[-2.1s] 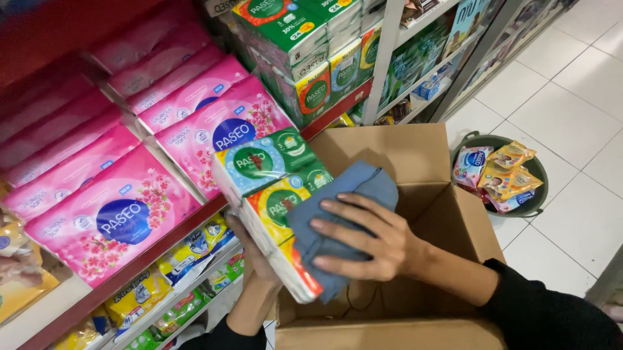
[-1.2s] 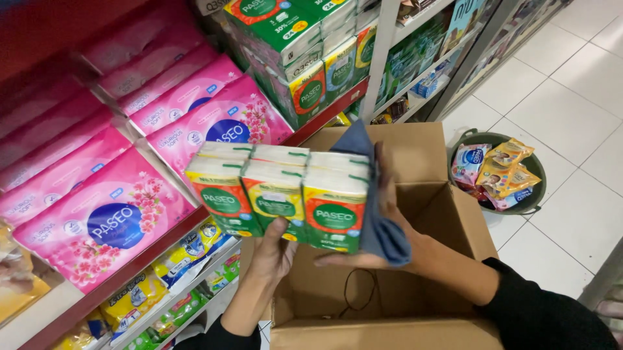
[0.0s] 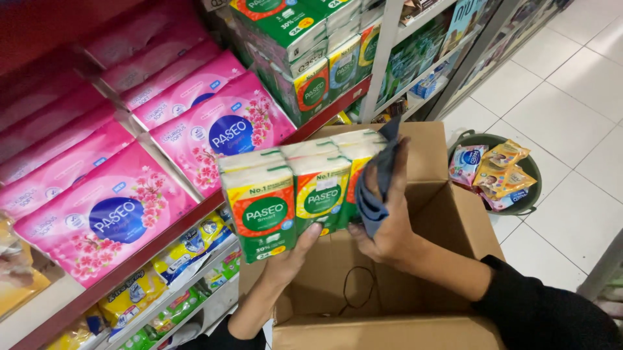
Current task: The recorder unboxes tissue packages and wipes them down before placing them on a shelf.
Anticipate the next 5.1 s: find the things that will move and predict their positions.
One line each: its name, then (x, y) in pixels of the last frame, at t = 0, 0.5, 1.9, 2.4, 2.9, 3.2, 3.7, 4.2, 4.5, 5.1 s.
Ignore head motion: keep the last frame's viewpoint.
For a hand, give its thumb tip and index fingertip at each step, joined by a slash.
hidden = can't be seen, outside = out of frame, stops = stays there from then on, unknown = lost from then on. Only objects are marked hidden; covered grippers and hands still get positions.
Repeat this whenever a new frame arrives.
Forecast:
green Paseo tissue multipack: (304, 194) (324, 205) (337, 226) (346, 208) (351, 212) (350, 232) (329, 223) (253, 205) (246, 203) (247, 201)
blue cleaning cloth: (376, 183) (402, 157) (347, 198) (377, 178) (388, 191) (390, 177) (409, 174) (333, 200) (349, 236) (334, 235)
left hand: (318, 228)/(309, 198) (336, 232)/(326, 195) (354, 237)/(337, 206) (347, 232)/(335, 194) (347, 235)/(333, 199) (333, 217)/(329, 196) (296, 193)/(313, 184) (218, 224)/(225, 196) (208, 228)/(216, 199) (211, 235)/(209, 199)
right hand: (349, 219)/(369, 160) (400, 173)/(427, 107) (331, 216)/(343, 196) (410, 163)/(373, 154) (406, 140)/(397, 165) (414, 166)/(375, 172) (459, 157)/(424, 132) (335, 236)/(316, 202) (361, 207)/(350, 203) (339, 234)/(326, 216)

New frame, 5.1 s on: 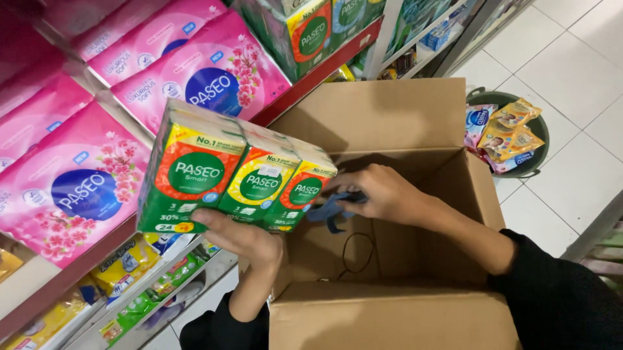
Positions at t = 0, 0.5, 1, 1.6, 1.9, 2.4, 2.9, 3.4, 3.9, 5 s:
green Paseo tissue multipack: (237, 175) (236, 178) (300, 143) (348, 100) (354, 92) outside outside outside outside outside
blue cleaning cloth: (334, 207) (317, 239) stops
left hand: (195, 217)/(193, 171) (185, 222)/(202, 165) (260, 188)/(241, 159) (335, 176)/(256, 107) (327, 178)/(252, 107) (258, 25)/outside (266, 3)/outside outside (240, 8)/outside outside
right hand: (340, 209)/(327, 188) (346, 208)/(327, 167) (368, 149)/(359, 128) (403, 161)/(427, 47) (425, 146)/(447, 22) outside outside outside outside outside

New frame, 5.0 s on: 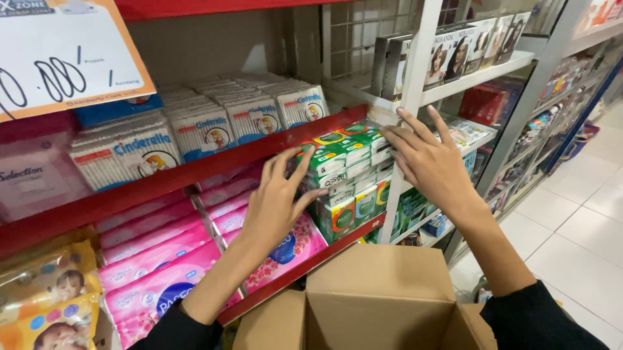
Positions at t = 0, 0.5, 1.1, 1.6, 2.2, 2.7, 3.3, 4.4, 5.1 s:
green Paseo tissue multipack: (345, 151) (341, 144) (339, 138) (339, 138) hidden hidden hidden hidden hidden
open cardboard box: (375, 316) (375, 316) outside outside outside outside outside outside outside
left hand: (324, 195)/(312, 147) (326, 200)/(308, 147) outside outside outside outside outside outside outside
right hand: (398, 155)/(386, 131) (398, 159)/(387, 124) outside/(506, 328) outside outside outside outside outside outside

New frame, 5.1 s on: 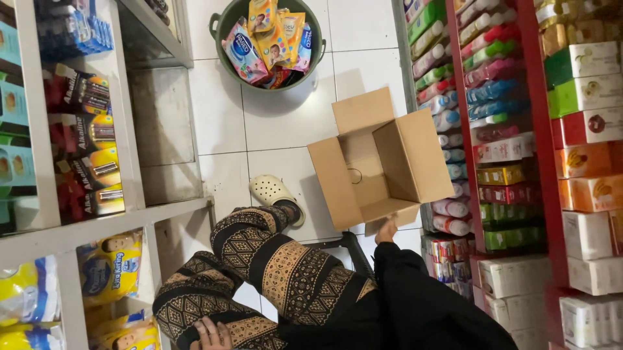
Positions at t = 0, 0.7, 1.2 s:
open cardboard box: (378, 165) (374, 167) (392, 163)
right hand: (394, 215)/(389, 218) (395, 220)/(392, 220) (406, 212)/(406, 213)

